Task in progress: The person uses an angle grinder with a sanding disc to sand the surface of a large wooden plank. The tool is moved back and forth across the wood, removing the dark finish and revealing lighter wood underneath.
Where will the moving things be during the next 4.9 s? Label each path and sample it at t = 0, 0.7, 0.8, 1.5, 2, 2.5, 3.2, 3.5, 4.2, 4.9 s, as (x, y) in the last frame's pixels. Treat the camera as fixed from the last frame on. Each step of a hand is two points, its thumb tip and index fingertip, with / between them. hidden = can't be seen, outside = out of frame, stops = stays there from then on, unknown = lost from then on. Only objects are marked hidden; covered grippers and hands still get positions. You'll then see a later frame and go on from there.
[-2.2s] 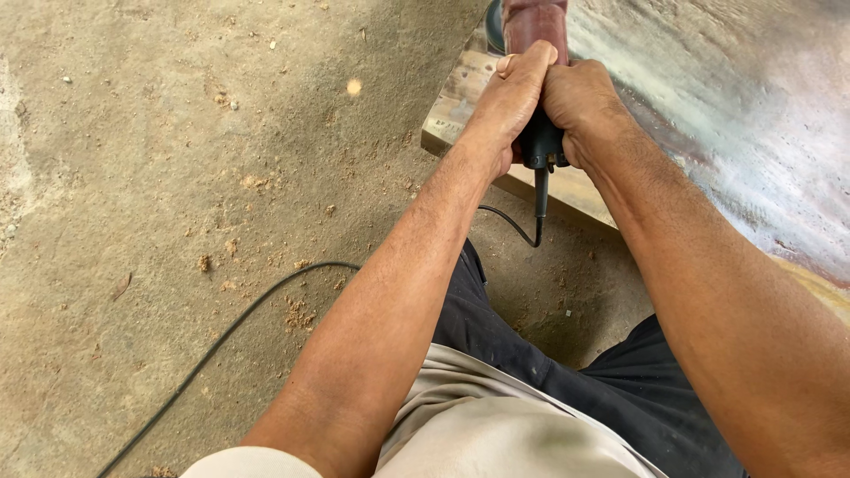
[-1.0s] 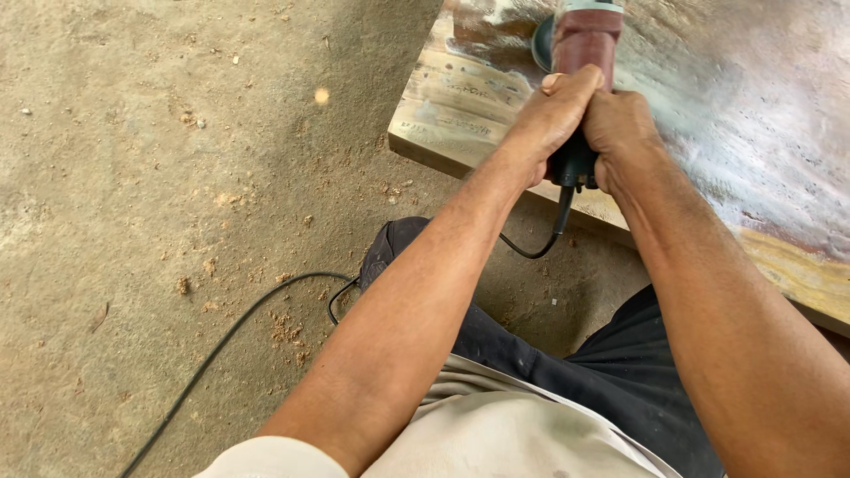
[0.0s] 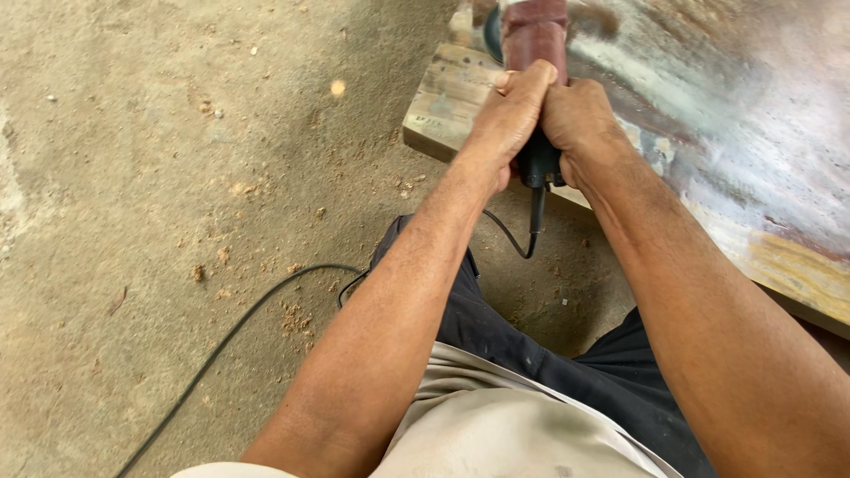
maroon corded angle grinder: (535, 69) (615, 103) (593, 97) (591, 95) (688, 129) (591, 103) (685, 151) (708, 159) (522, 102) (705, 175)
left hand: (548, 77)/(552, 103) (631, 108)/(630, 133) (609, 100)/(609, 126) (612, 103)/(610, 129) (705, 137)/(695, 162) (606, 109)/(606, 135) (703, 156)/(700, 182) (724, 166)/(715, 192) (536, 111)/(531, 125) (721, 184)/(711, 207)
right hand: (537, 92)/(534, 116) (603, 115)/(602, 136) (586, 109)/(584, 129) (590, 119)/(583, 137) (675, 139)/(668, 159) (579, 118)/(577, 134) (669, 160)/(662, 178) (691, 167)/(683, 187) (520, 124)/(518, 137) (689, 190)/(680, 202)

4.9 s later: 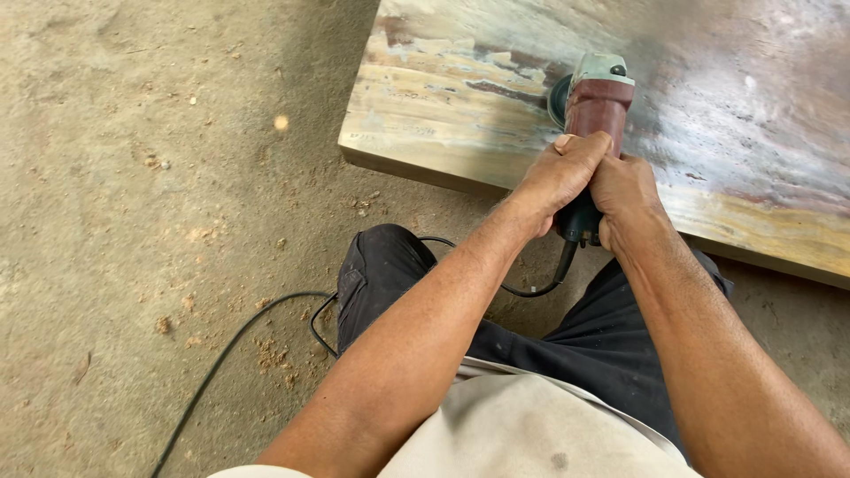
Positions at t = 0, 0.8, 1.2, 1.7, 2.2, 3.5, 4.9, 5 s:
maroon corded angle grinder: (594, 138) (474, 106) (625, 145) (568, 124) (414, 112) (425, 100) (566, 98) (538, 91)
left hand: (604, 145)/(604, 167) (484, 116)/(491, 133) (637, 153)/(633, 179) (580, 133)/(583, 152) (425, 117)/(433, 131) (437, 110)/(439, 122) (581, 106)/(577, 122) (552, 98)/(554, 116)
right hand: (582, 153)/(580, 166) (468, 127)/(474, 138) (608, 155)/(606, 169) (557, 136)/(560, 151) (416, 130)/(421, 143) (423, 122)/(431, 136) (550, 111)/(557, 130) (520, 108)/(532, 128)

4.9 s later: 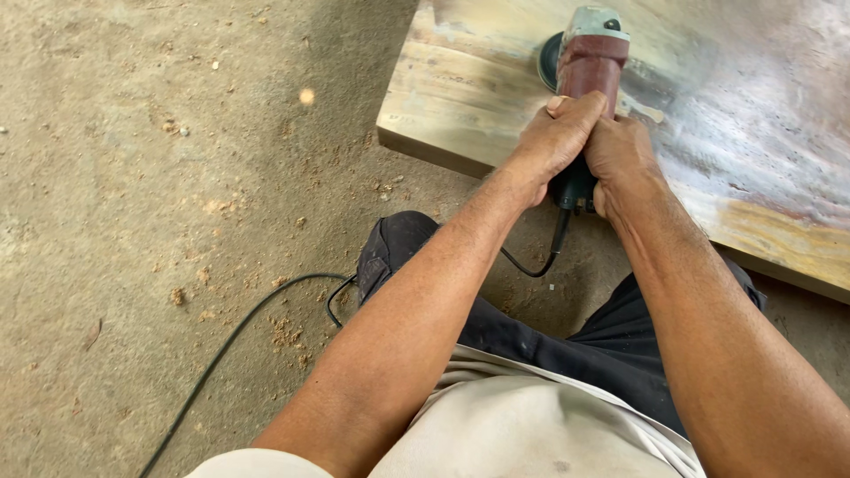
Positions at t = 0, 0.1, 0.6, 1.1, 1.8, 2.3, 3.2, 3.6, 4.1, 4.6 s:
maroon corded angle grinder: (586, 97) (558, 88) (478, 106) (653, 192) (717, 209) (606, 174) (706, 203) (621, 167) (764, 228) (599, 164)
left hand: (601, 106)/(595, 122) (573, 95)/(571, 115) (489, 113)/(491, 135) (668, 201)/(664, 219) (731, 224)/(706, 227) (615, 189)/(609, 200) (722, 215)/(707, 227) (631, 182)/(623, 193) (786, 240)/(744, 237) (618, 177)/(615, 196)
right hand: (569, 109)/(573, 130) (538, 103)/(548, 125) (461, 119)/(469, 132) (639, 198)/(632, 208) (698, 217)/(692, 229) (585, 185)/(586, 193) (693, 213)/(683, 219) (608, 183)/(605, 190) (745, 234)/(733, 244) (586, 184)/(582, 190)

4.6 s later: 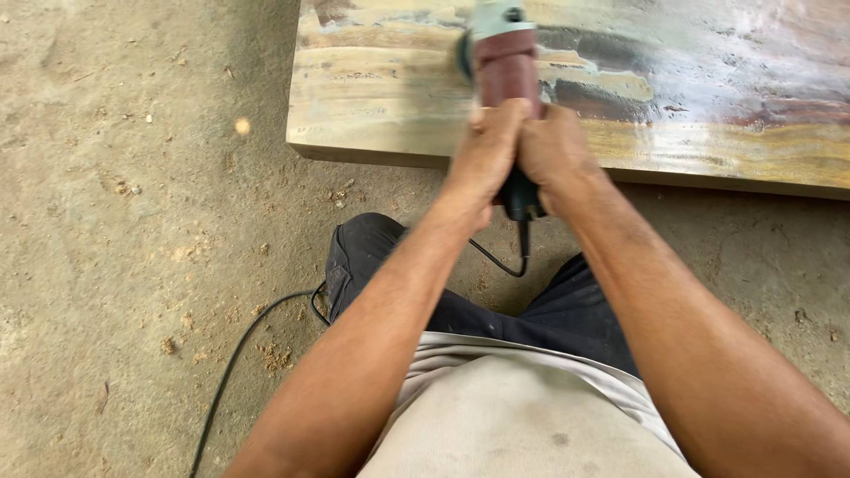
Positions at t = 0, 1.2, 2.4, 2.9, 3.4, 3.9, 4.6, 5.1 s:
maroon corded angle grinder: (510, 96) (616, 122) (634, 136) (489, 133) (689, 163) (592, 146) (478, 152) (480, 159)
left hand: (526, 104)/(535, 126) (628, 133)/(602, 140) (652, 144)/(621, 149) (504, 140)/(515, 160) (710, 168)/(678, 175) (608, 153)/(582, 159) (494, 163)/(497, 175) (492, 171)/(489, 184)
right hand: (500, 120)/(505, 127) (600, 135)/(604, 145) (616, 144)/(615, 160) (479, 149)/(483, 157) (674, 171)/(665, 178) (574, 154)/(573, 165) (456, 171)/(469, 177) (465, 180)/(473, 187)

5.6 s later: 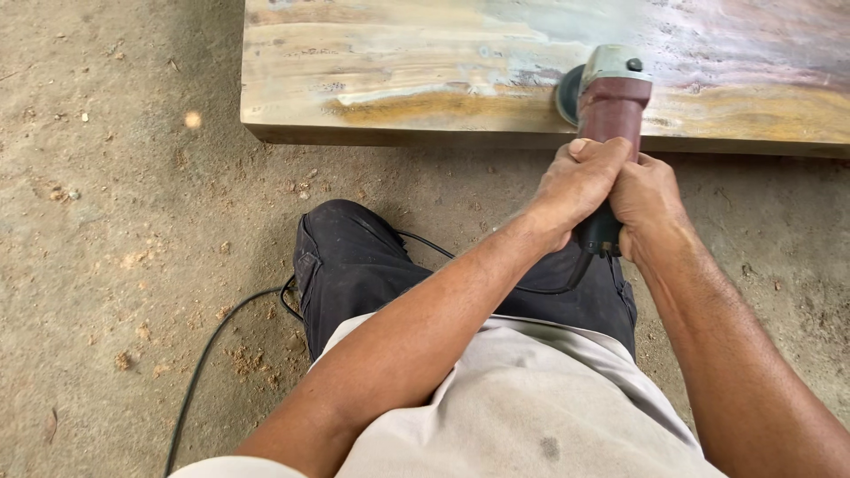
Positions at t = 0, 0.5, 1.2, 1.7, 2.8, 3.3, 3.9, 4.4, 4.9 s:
maroon corded angle grinder: (608, 141) (498, 133) (377, 140) (335, 136) (258, 137) (333, 136) (449, 159) (367, 167) (528, 182)
left hand: (627, 145)/(614, 158) (511, 144)/(497, 151) (394, 148)/(405, 160) (346, 143)/(354, 157) (269, 144)/(285, 161) (346, 148)/(352, 161) (460, 166)/(464, 185) (381, 175)/(383, 190) (538, 193)/(520, 196)
right hand: (595, 147)/(590, 157) (477, 145)/(487, 156) (352, 162)/(373, 167) (308, 158)/(332, 164) (248, 165)/(267, 174) (321, 164)/(339, 167) (426, 171)/(437, 180) (346, 186)/(365, 191) (504, 191)/(513, 202)

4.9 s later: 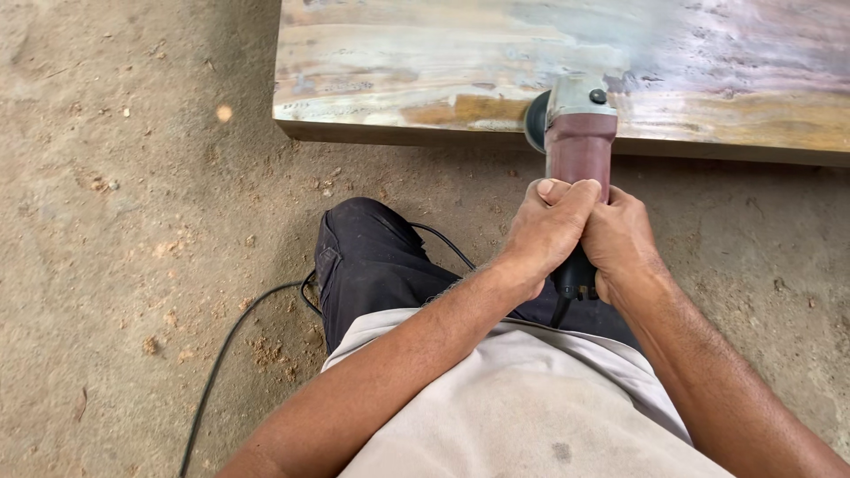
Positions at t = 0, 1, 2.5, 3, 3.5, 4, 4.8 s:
maroon corded angle grinder: (578, 177) (502, 152) (631, 161) (571, 149) (488, 142) (578, 146) (522, 158)
left hand: (591, 188)/(566, 190) (514, 167)/(522, 197) (646, 170)/(624, 180) (587, 160)/(568, 166) (501, 153)/(494, 164) (594, 154)/(590, 174) (537, 173)/(522, 176)
right hand: (553, 186)/(559, 197) (488, 171)/(492, 174) (608, 166)/(606, 175) (552, 161)/(553, 170) (473, 160)/(477, 166) (557, 154)/(559, 160) (504, 175)/(511, 181)

